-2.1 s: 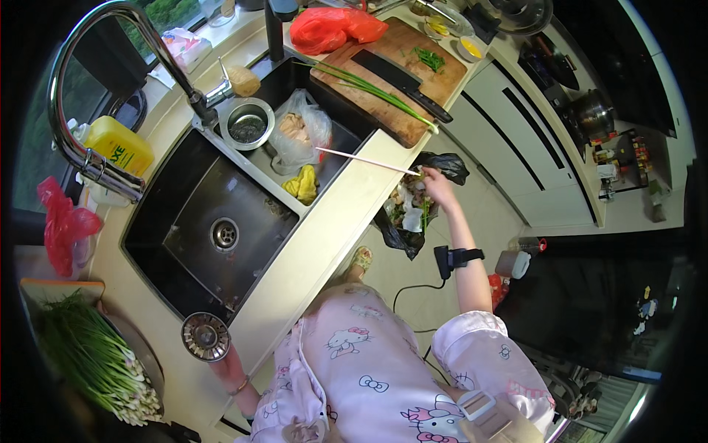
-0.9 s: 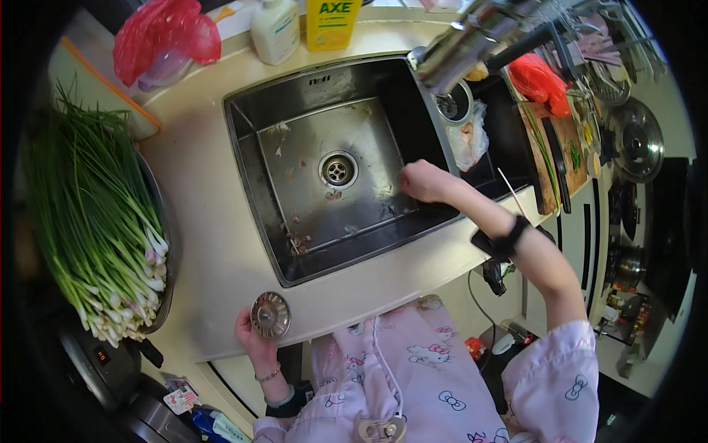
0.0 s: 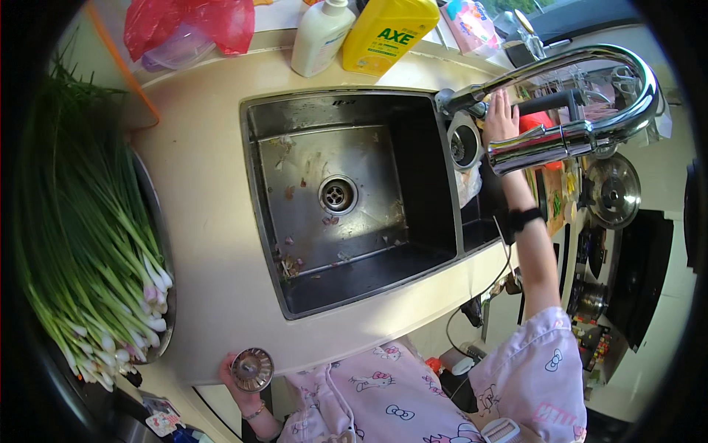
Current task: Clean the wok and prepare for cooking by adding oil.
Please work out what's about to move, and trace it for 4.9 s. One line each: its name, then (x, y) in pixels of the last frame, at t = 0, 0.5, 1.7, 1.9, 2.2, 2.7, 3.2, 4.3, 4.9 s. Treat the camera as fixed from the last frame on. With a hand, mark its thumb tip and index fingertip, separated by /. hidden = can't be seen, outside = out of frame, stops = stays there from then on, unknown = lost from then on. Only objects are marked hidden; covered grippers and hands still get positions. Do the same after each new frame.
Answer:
round metal sink strainer: (252, 369) (247, 352) (357, 191) (338, 191) (330, 192) (338, 194) stops
chrome pull-out faucet spray head: (537, 147) (537, 147) (537, 147) (537, 147) (537, 147) (537, 147) (539, 151) (467, 106) (475, 108)
left hand: (229, 364)/(229, 359) (224, 355)/(227, 340) (334, 262)/(326, 243) (312, 328)/(306, 306) (286, 361)/(271, 345) (258, 363)/(245, 347) (258, 349)/(252, 335) (292, 322)/(286, 305) (333, 198)/(324, 199)
right hand: (494, 113)/(498, 92) (453, 154)/(458, 144) (342, 205)/(349, 184) (333, 203)/(336, 177) (332, 204)/(329, 181) (359, 193)/(358, 192) (471, 156)/(471, 130) (411, 100)/(423, 97) (403, 123)/(413, 107)

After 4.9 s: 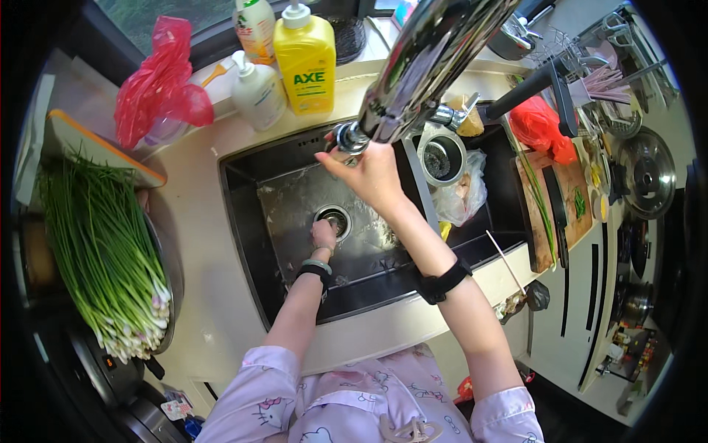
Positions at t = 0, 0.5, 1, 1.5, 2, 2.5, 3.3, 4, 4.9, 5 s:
chrome pull-out faucet spray head: (348, 138) (339, 137) (341, 140) (281, 150) (295, 165) (301, 193) (307, 251) (381, 231) (430, 196) (428, 186)
left hand: (335, 226)/(329, 228) (330, 223)/(328, 224) (333, 225)/(330, 225) (311, 187)/(318, 192) (266, 194)/(271, 196) (289, 240)/(280, 239) (261, 294)/(272, 282) (292, 314)/(289, 312) stops
right hand: (325, 162)/(332, 144) (313, 160)/(324, 141) (319, 165)/(327, 148) (267, 165)/(278, 153) (260, 184)/(264, 171) (270, 211)/(274, 201) (278, 244)/(299, 242) (365, 245)/(375, 236) (421, 215)/(437, 203) (420, 206)/(436, 194)

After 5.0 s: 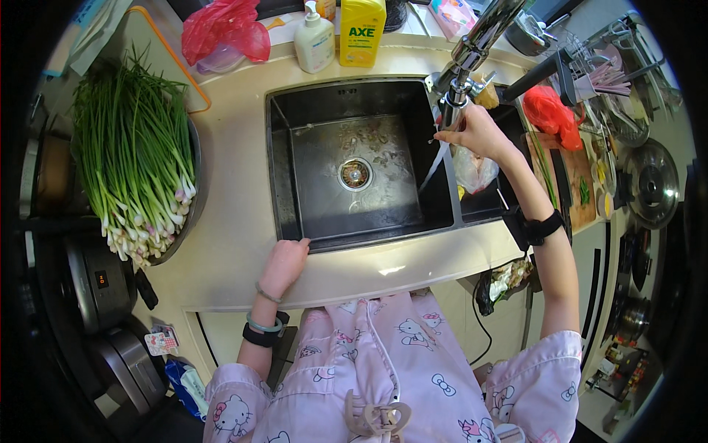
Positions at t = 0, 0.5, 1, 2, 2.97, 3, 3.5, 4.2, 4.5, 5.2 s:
chrome pull-out faucet spray head: (451, 109) (440, 84) (421, 64) (355, 52) (365, 91) (368, 92) (408, 124) (446, 121) (449, 111) (429, 88)
left hand: (307, 248)/(306, 244) (307, 248)/(305, 247) (303, 251)/(304, 244) (303, 251)/(303, 243) (302, 251)/(302, 242) (302, 251)/(302, 242) (303, 250)/(302, 247) (335, 193)/(324, 184) (348, 184)/(339, 181) (329, 169)/(331, 164)
right hand: (442, 140)/(456, 133) (427, 100)/(440, 97) (397, 77)/(405, 69) (319, 70)/(329, 64) (336, 127)/(339, 123) (339, 130)/(342, 127) (395, 165)/(394, 158) (446, 159)/(445, 144) (442, 142)/(442, 125) (415, 98)/(419, 79)

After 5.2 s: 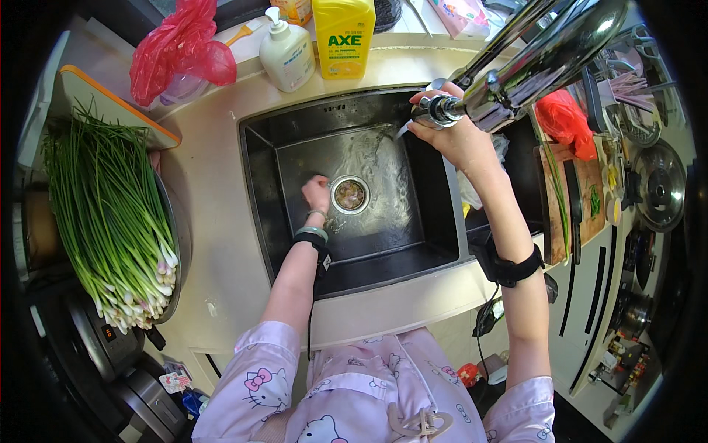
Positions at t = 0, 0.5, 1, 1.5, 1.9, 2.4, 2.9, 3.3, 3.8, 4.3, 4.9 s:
chrome pull-out faucet spray head: (435, 112) (416, 102) (411, 106) (365, 109) (342, 125) (417, 172) (411, 152) (456, 138) (434, 117) stops
left hand: (322, 186)/(323, 179) (311, 170)/(311, 163) (313, 191)/(304, 191) (347, 202)/(347, 206) (307, 192)/(296, 172) (320, 211)/(306, 196) (358, 199)/(358, 196) (373, 208)/(366, 203) (382, 184)/(383, 176) (381, 172)/(383, 163) (322, 202)/(316, 198)
right hand: (417, 125)/(422, 100) (390, 114)/(396, 92) (385, 123)/(393, 100) (333, 129)/(337, 105) (304, 154)/(310, 130) (378, 212)/(380, 193) (383, 179)/(400, 175) (419, 154)/(432, 143) (389, 155)/(387, 154) (481, 101)/(497, 80) (477, 107)/(477, 93)

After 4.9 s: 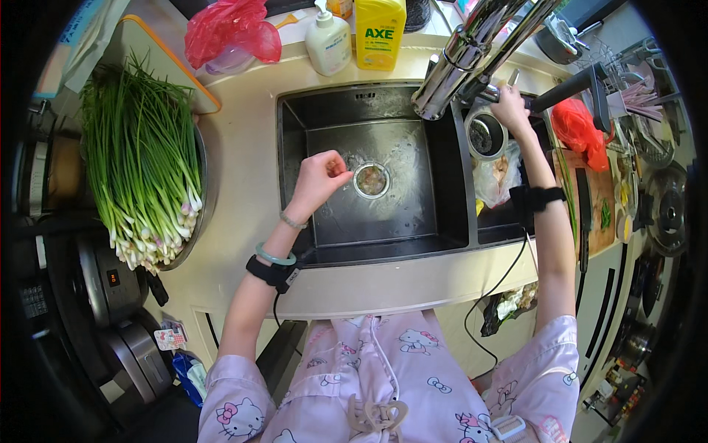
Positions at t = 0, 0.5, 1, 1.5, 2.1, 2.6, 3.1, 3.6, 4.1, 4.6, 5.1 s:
round metal sink strainer: (372, 181) (372, 181) (370, 181) (374, 182) (401, 173) (549, 276) (536, 302) (530, 294) (528, 297) stops
left hand: (345, 174)/(339, 170) (327, 256)/(328, 233) (321, 276)/(322, 262) (321, 276)/(322, 261) (336, 244)/(338, 231) (477, 277)/(488, 262) (514, 302)/(512, 298) (520, 294)/(515, 294) (517, 292)/(517, 292) (516, 293)/(513, 292) (522, 298)/(517, 298)
right hand: (493, 107)/(495, 94) (380, 176)/(381, 170) (369, 181)/(370, 180) (369, 180)/(371, 182) (407, 177)/(407, 172) (544, 273)/(547, 265) (533, 306)/(535, 298) (531, 289)/(530, 283) (534, 293)/(534, 288) (527, 293)/(530, 293) (528, 296)/(529, 293)

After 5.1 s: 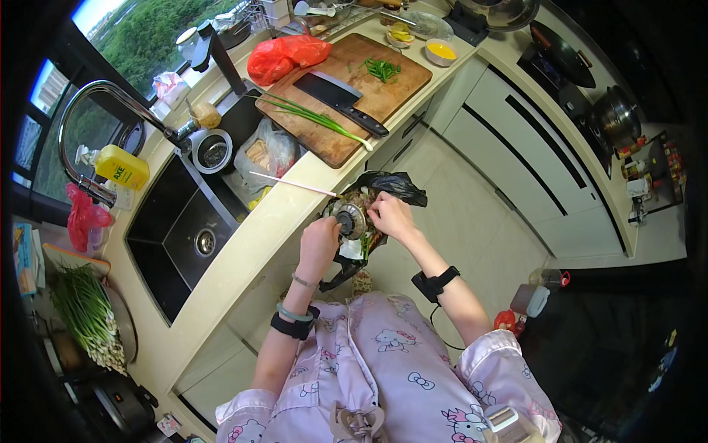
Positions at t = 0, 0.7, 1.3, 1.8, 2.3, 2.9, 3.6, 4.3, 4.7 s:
round metal sink strainer: (350, 220) (340, 227) (337, 229) (337, 226) (334, 228) (331, 228) (329, 230) stops
left hand: (338, 225)/(332, 230) (327, 239)/(333, 233) (326, 235)/(334, 231) (322, 235)/(328, 227) (319, 236)/(322, 227) (318, 233)/(321, 224) (316, 236)/(323, 228) stops
right hand: (375, 213)/(374, 211) (364, 209)/(363, 206) (349, 237)/(350, 228) (356, 228)/(356, 210) (345, 239)/(344, 224) (360, 219)/(360, 211) (355, 214)/(356, 209) (346, 215)/(346, 212) (342, 237)/(345, 229)

